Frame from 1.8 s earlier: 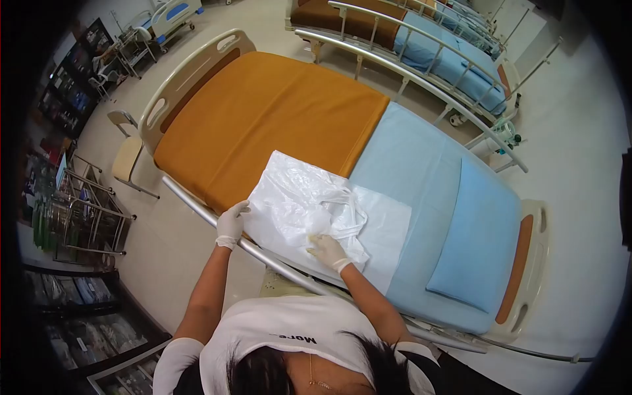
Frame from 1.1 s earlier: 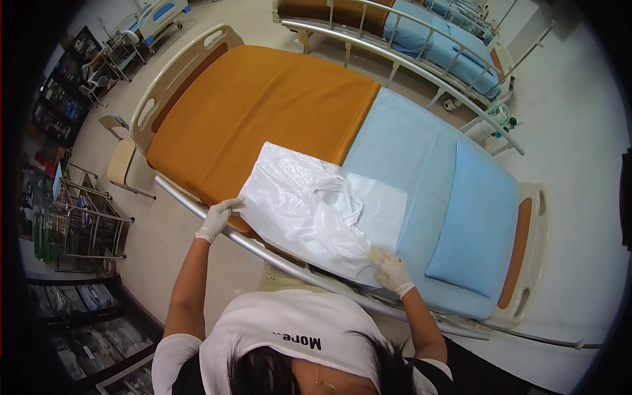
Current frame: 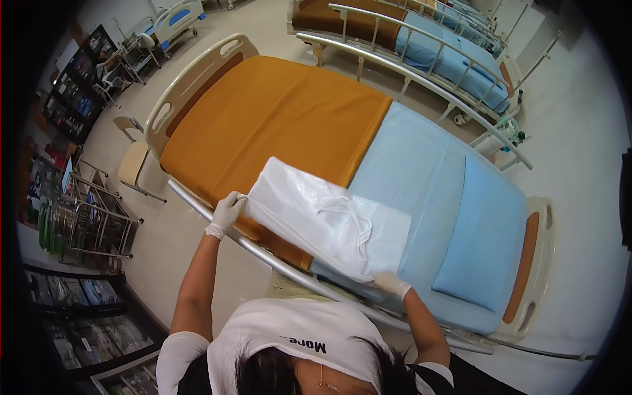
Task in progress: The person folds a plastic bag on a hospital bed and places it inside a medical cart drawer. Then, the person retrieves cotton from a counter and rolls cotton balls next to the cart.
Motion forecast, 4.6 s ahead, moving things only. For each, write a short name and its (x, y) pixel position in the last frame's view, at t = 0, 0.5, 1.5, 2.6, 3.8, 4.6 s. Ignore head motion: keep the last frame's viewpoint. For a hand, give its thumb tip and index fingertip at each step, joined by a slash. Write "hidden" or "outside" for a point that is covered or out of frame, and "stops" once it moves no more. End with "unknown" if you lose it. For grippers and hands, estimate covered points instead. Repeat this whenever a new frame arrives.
white plastic bag: (324, 219) (321, 233) (315, 228) (314, 231) (322, 179) (338, 202)
left hand: (243, 202)/(245, 200) (254, 185)/(254, 188) (253, 200)/(252, 204) (282, 204)/(281, 201) (317, 219)/(318, 212) (337, 242)/(334, 241)
right hand: (372, 284)/(372, 277) (388, 241)/(388, 241) (390, 232)/(391, 231) (372, 232)/(370, 221) (343, 220)/(335, 194) (339, 238)/(329, 226)

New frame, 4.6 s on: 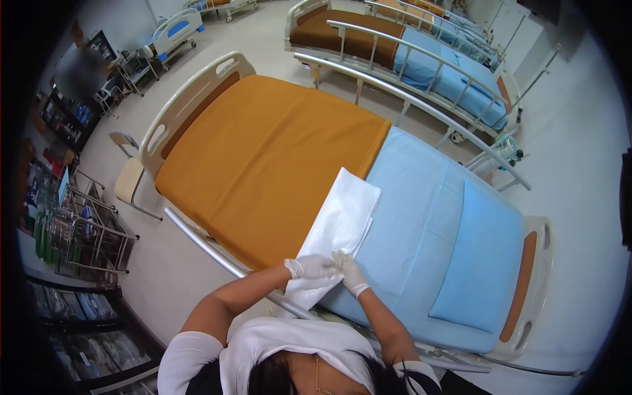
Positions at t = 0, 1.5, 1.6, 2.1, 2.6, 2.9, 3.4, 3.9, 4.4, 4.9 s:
white plastic bag: (336, 235) (357, 244) (357, 244) (356, 241) (340, 243) (330, 242) (278, 263) (233, 278) (214, 290) (192, 286)
left hand: (335, 278)/(332, 275) (331, 239)/(329, 240) (331, 237)/(329, 235) (326, 252)/(315, 252) (324, 261)/(324, 264) (317, 258)/(321, 261) (263, 248)/(283, 252) (232, 277)/(244, 261) (194, 304)/(209, 288) (184, 292)/(198, 282)
right hand: (336, 270)/(327, 258) (354, 268)/(350, 273) (356, 268)/(352, 273) (364, 268)/(367, 270) (348, 272)/(370, 255) (324, 278)/(323, 259) (299, 292)/(283, 277) (252, 340)/(228, 317) (237, 318)/(206, 304) (209, 296)/(202, 276)

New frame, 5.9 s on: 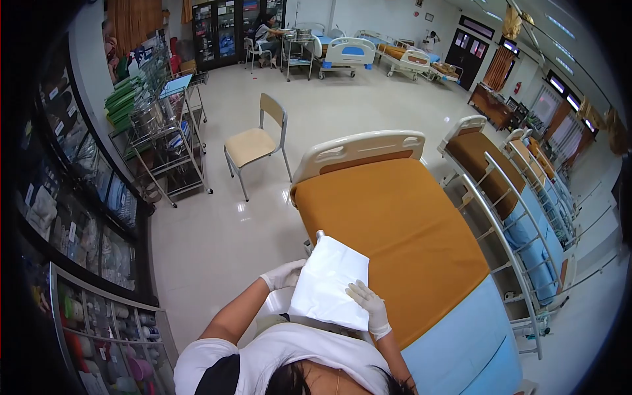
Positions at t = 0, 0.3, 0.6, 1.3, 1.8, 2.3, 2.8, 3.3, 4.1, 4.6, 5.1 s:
white plastic bag: (332, 282) (328, 280) (344, 276) (379, 273) (342, 286) (341, 277) (342, 274) (341, 274) (343, 272) (341, 271) (342, 260)
left hand: (304, 267)/(311, 265) (298, 283)/(297, 251) (317, 270)/(322, 252) (345, 262)/(354, 252) (314, 299)/(330, 289) (313, 291)/(318, 285) (314, 279)/(313, 271) (319, 274)/(316, 273) (323, 273)/(321, 270) (319, 263)/(325, 266) (328, 267)/(324, 246)
right hand: (356, 302)/(348, 291) (351, 296)/(349, 286) (366, 296)/(363, 288) (399, 283)/(401, 274) (357, 315)/(353, 303) (352, 311)/(353, 301) (357, 295)/(358, 300) (357, 293)/(357, 298) (333, 294)/(345, 272) (334, 294)/(336, 278) (354, 283)/(355, 273)

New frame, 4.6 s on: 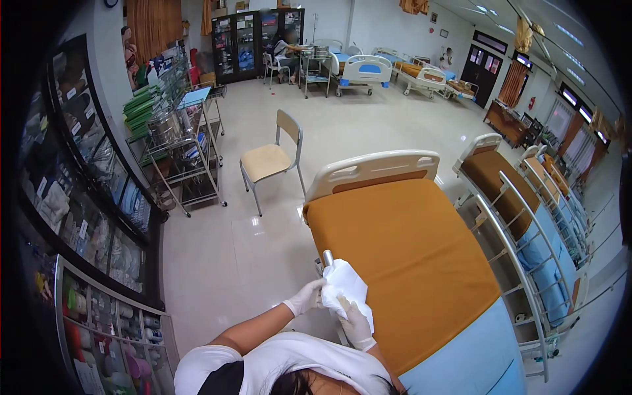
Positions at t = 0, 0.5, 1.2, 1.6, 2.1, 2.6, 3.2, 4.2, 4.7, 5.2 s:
white plastic bag: (347, 291) (348, 281) (345, 296) (350, 282) (362, 299) (350, 295) (269, 275) (211, 178) (227, 150) (244, 131)
left hand: (325, 282)/(331, 286) (333, 287)/(331, 266) (337, 286)/(339, 275) (344, 281)/(342, 266) (353, 290)/(363, 287) (342, 288)/(345, 277) (251, 268)/(256, 239) (211, 178)/(214, 181) (228, 158)/(230, 163) (243, 137)/(244, 138)
right hand: (337, 314)/(341, 299) (358, 305)/(360, 295) (349, 306)/(356, 294) (354, 300)/(379, 283) (365, 315)/(382, 289) (351, 312)/(355, 309) (279, 282)/(294, 276) (219, 179)/(223, 183) (229, 133)/(233, 119) (246, 118)/(246, 115)

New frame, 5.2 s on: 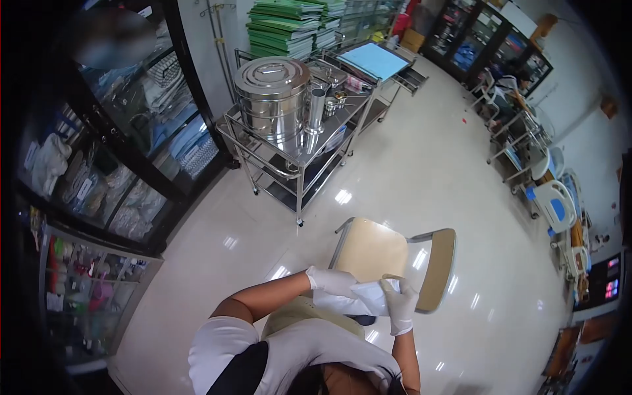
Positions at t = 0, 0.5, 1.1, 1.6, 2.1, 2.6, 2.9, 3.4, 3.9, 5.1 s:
white plastic bag: (357, 297) (463, 260) (461, 238) (476, 203) (462, 136) (448, 100) (442, 82) (419, 75) (408, 74) hidden
left hand: (349, 297)/(353, 291) (445, 270)/(439, 254) (459, 249)/(449, 239) (475, 215)/(464, 211) (459, 142)/(449, 138) (445, 107)/(436, 106) (439, 90)/(435, 88) (416, 83)/(415, 82) (418, 80)/(413, 75) (426, 81)/(423, 78)
right hand: (384, 285)/(390, 276) (486, 235)/(483, 238) (472, 207)/(463, 206) (485, 192)/(477, 194) (475, 136)/(470, 138) (460, 97)/(457, 96) (452, 81)/(448, 77) (429, 73)/(426, 73) (414, 78)/(409, 77) (407, 78)/(401, 78)

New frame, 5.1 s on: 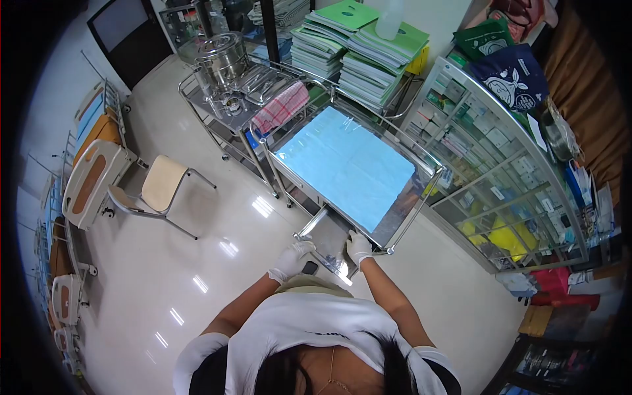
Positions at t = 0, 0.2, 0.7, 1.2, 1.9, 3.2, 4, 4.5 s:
stainless steel cart drawer: (331, 243) (331, 243) (331, 243) (331, 244) (332, 242) (342, 221) stops
left hand: (307, 256)/(315, 250) (306, 257)/(314, 250) (304, 257)/(311, 250) (303, 254)/(310, 248) (304, 252)/(311, 247) (306, 254)/(310, 251) (306, 256)/(312, 253) (289, 266)/(295, 261)
right hand: (348, 241)/(349, 232) (345, 244)/(349, 234) (319, 265)/(326, 235) (320, 266)/(341, 227) (324, 266)/(346, 224) (349, 235)/(368, 209) (355, 232)/(368, 210) (352, 232)/(373, 212)

